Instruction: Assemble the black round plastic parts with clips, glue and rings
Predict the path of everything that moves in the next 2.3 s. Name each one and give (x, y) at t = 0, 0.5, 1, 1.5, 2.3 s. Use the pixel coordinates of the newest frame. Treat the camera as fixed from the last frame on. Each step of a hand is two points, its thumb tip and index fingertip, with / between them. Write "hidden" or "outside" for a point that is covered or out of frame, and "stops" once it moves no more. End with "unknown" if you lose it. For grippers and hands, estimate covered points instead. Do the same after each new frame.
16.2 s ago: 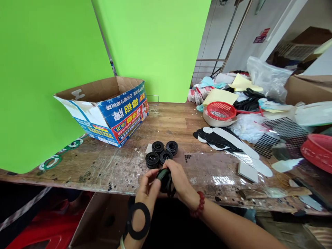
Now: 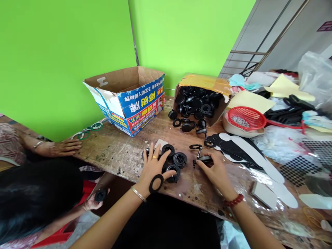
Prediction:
black round plastic part with hinged ring: (204, 159) (198, 166) (204, 174) (205, 178) (197, 176)
black round plastic part with metal clip: hidden hidden (157, 164) (153, 158) (160, 156)
black round plastic part with metal clip: (173, 173) (172, 173) hidden hidden (171, 165)
black round plastic part with metal clip: (179, 160) (179, 160) (180, 160) (175, 152) (180, 154)
left hand: (173, 172)/(169, 152) (177, 175)/(173, 157) (192, 179)/(189, 158) (177, 167)/(183, 153) (199, 174)/(193, 164)
right hand: (197, 159)/(202, 156) (194, 167)/(199, 158) (204, 179)/(206, 167) (202, 181)/(206, 176) (219, 187)/(221, 176)

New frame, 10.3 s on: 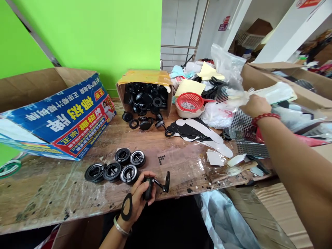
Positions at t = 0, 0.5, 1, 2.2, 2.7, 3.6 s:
black round plastic part with hinged ring: (149, 188) (149, 189) (148, 187) (153, 190) (149, 192) (140, 184)
clear sheet of black adhesive dots: (228, 95) (237, 124) stops
left hand: (149, 180)/(154, 177) (150, 175)/(153, 177) (149, 172)/(155, 177) (155, 174)/(158, 182) (152, 176)/(155, 182) (142, 171)/(142, 173)
right hand: (229, 99)/(243, 100) (170, 159)/(169, 162) (164, 158)/(163, 160) (161, 179)/(160, 183) (165, 173)/(161, 177) (165, 168)/(164, 172)

